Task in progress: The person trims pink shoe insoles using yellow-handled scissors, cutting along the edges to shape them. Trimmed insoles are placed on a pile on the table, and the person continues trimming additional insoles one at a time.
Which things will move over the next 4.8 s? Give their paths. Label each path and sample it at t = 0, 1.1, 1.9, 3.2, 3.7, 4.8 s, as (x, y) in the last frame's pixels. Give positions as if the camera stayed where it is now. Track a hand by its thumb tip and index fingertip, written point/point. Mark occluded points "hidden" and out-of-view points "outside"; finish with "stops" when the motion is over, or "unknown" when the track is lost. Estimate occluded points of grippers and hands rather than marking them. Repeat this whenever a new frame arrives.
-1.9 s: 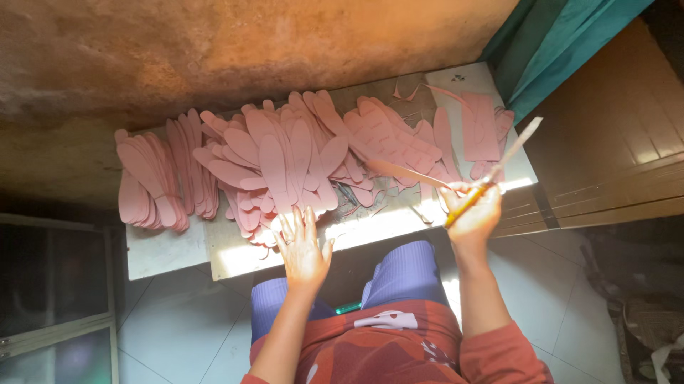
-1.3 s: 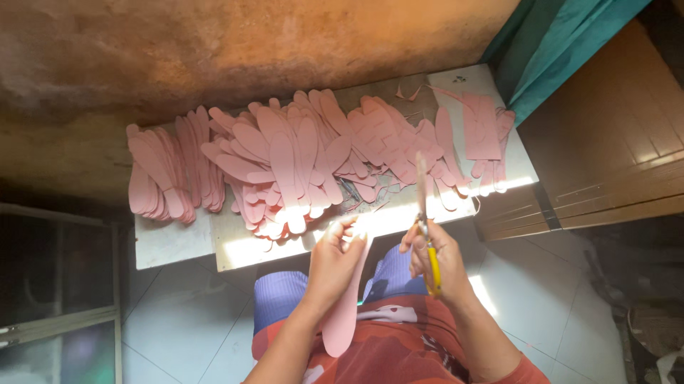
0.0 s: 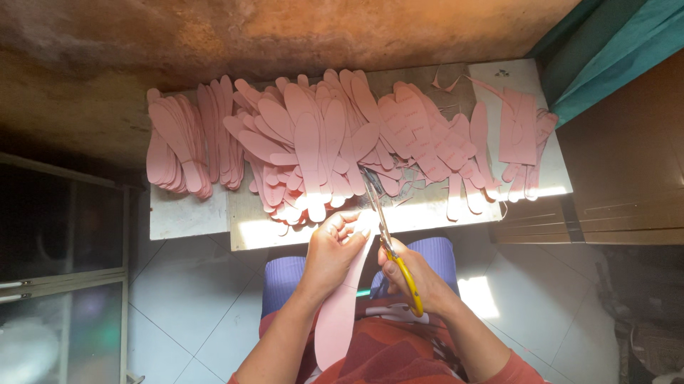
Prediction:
yellow-handled scissors: (389, 243) (400, 243) (403, 246) (400, 245) (405, 248) (409, 251)
pink shoe insole: (341, 299) (341, 298) (332, 294) (304, 244) (306, 240) (303, 231)
left hand: (367, 233)/(367, 218) (376, 233)/(378, 219) (374, 238)/(375, 223) (374, 219)/(371, 202) (377, 227)/(376, 208) (378, 227)/(380, 212)
right hand: (382, 264)/(385, 264) (400, 259)/(388, 259) (406, 267)/(405, 273) (402, 258)/(386, 263) (408, 262)/(384, 260) (413, 266)/(386, 257)

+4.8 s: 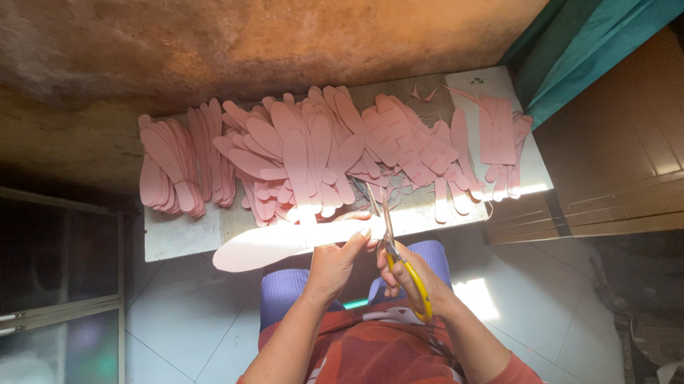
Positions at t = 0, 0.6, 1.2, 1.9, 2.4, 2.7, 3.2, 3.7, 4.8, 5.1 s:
yellow-handled scissors: (394, 251) (390, 252) (392, 252) (391, 252) (390, 246) (396, 202) (434, 151) (450, 167) (387, 260) (395, 255)
pink shoe insole: (293, 240) (299, 216) (293, 206) (297, 195) (296, 182) (278, 142) (297, 146) stops
left hand: (365, 231)/(366, 216) (362, 221)/(351, 215) (371, 224)/(359, 217) (366, 222)/(357, 213) (362, 222)/(353, 203) (310, 190)/(287, 164) (312, 229)/(288, 198) (365, 232)/(362, 214) (361, 231)/(346, 210) (355, 229)/(348, 213)
right hand: (398, 264)/(374, 260) (382, 265)/(382, 270) (394, 266)/(375, 264) (387, 266)/(385, 274) (378, 259)/(388, 266) (378, 208)/(392, 209) (415, 153)/(438, 146) (435, 164)/(456, 158) (382, 271)/(371, 272) (394, 263)/(379, 271)

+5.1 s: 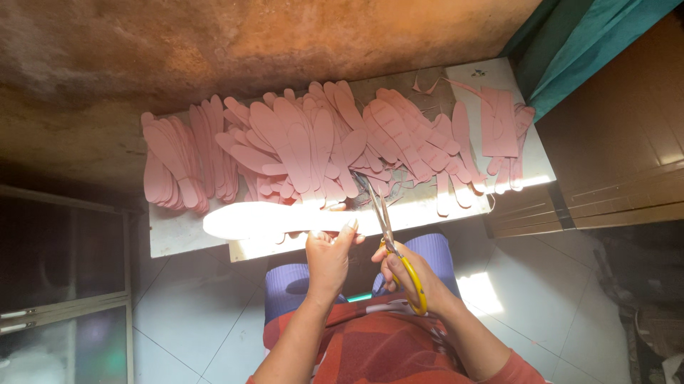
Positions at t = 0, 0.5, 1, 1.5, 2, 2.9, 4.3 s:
yellow-handled scissors: (392, 247) (395, 244) (421, 221) (427, 234) (421, 228) (432, 151) (399, 256)
pink shoe insole: (280, 220) (287, 215) (317, 214) (340, 218) (332, 193) (301, 136) (301, 136)
left hand: (352, 222)/(345, 207) (360, 225)/(351, 209) (381, 234)/(378, 223) (314, 205)/(309, 196) (354, 212)/(347, 198) (311, 203)/(280, 178) (370, 226)/(359, 213)
right hand: (390, 255)/(376, 263) (388, 249)/(378, 258) (392, 241)/(402, 233) (402, 253)/(407, 246) (392, 244)/(395, 238) (418, 148)/(436, 143) (401, 257)/(379, 263)

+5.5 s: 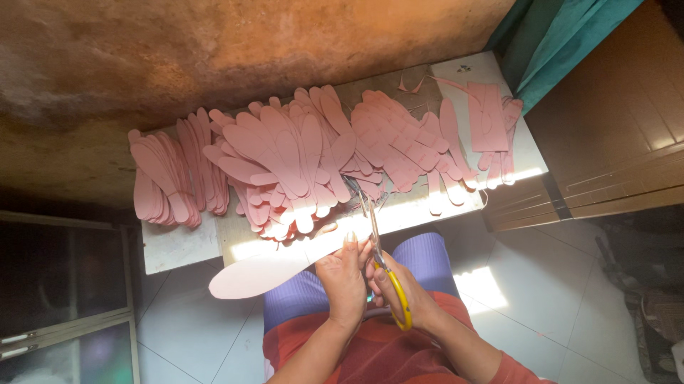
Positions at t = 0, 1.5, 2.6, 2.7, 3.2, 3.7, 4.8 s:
yellow-handled scissors: (381, 259) (383, 259) (429, 221) (428, 220) (440, 212) (389, 234) (386, 255)
pink shoe insole: (286, 262) (285, 272) (304, 246) (308, 238) (366, 230) (366, 277) (332, 307)
left hand: (351, 237)/(357, 237) (354, 239)/(340, 227) (369, 243)/(351, 222) (373, 243)/(357, 222) (366, 239)/(348, 203) (352, 210)/(346, 191) (355, 245)/(355, 228)
right hand: (378, 269)/(371, 278) (378, 264)/(377, 279) (394, 242)/(407, 235) (392, 241)/(407, 234) (412, 234)/(426, 222) (381, 240)/(376, 249) (382, 262)/(386, 274)

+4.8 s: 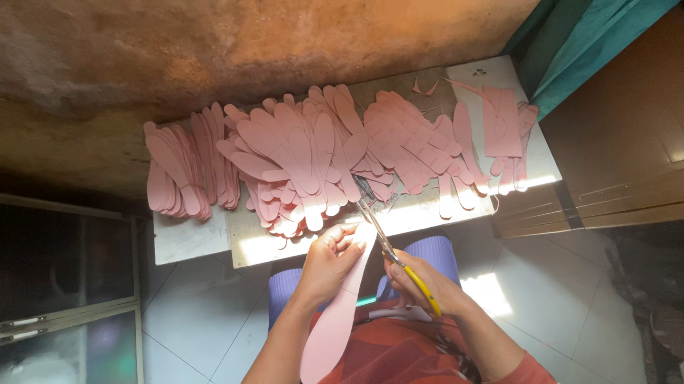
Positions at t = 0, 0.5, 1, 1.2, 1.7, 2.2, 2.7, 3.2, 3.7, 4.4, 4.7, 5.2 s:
yellow-handled scissors: (393, 257) (395, 258) (423, 234) (428, 235) (431, 223) (425, 175) (440, 219) (429, 240) (401, 265) (400, 273) stops
pink shoe insole: (338, 307) (335, 308) (342, 251) (345, 244) (321, 178) (326, 143) (349, 151) stops
pink shoe insole: hidden hidden hidden hidden hidden hidden (401, 139) (299, 209) (306, 203) (313, 195) (314, 194) (319, 193)
left hand: (363, 246)/(364, 229) (361, 249)/(364, 233) (317, 204)/(303, 181) (310, 203)/(296, 183) (259, 192)/(244, 190) (298, 188)/(273, 175) (395, 224)/(393, 209) (370, 224)/(359, 214) (367, 232)/(354, 211) (366, 237)/(359, 215) (366, 239)/(358, 216) (369, 237)/(362, 221)
right hand: (390, 264)/(393, 277) (391, 265)/(397, 281) (417, 235)/(413, 256) (422, 232)/(416, 252) (424, 216)/(417, 236) (410, 172)/(431, 165) (420, 201)/(439, 200) (420, 252)/(409, 246) (403, 275)/(389, 282) (401, 283)/(398, 295) stops

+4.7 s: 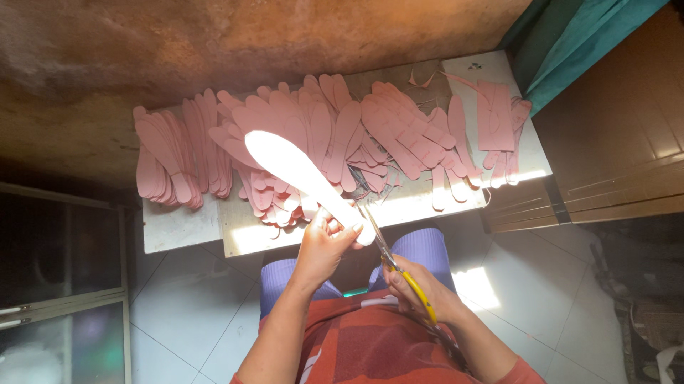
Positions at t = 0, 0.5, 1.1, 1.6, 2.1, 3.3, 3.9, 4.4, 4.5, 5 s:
yellow-handled scissors: (392, 261) (394, 262) (395, 260) (395, 262) (395, 262) (396, 256) (416, 221) (410, 197) (427, 186) (384, 235)
pink shoe insole: (307, 181) (312, 181) (313, 183) (314, 182) (323, 179) (341, 181) (303, 207) (370, 223) (340, 282) (362, 267)
left hand: (358, 227)/(351, 204) (362, 226)/(355, 210) (364, 224)/(356, 212) (361, 224)/(355, 212) (366, 230)/(362, 213) (375, 233)/(371, 214) (362, 213)/(362, 215) (376, 232)/(370, 203) (371, 226)/(374, 209) (341, 197)/(344, 190)
right hand: (390, 272)/(391, 284) (392, 271)/(393, 284) (391, 269)/(393, 282) (388, 271)/(393, 281) (390, 268)/(390, 278) (390, 259)/(384, 270) (384, 234)/(388, 226) (386, 217)/(396, 209) (393, 202)/(393, 204) (374, 245)/(370, 250)

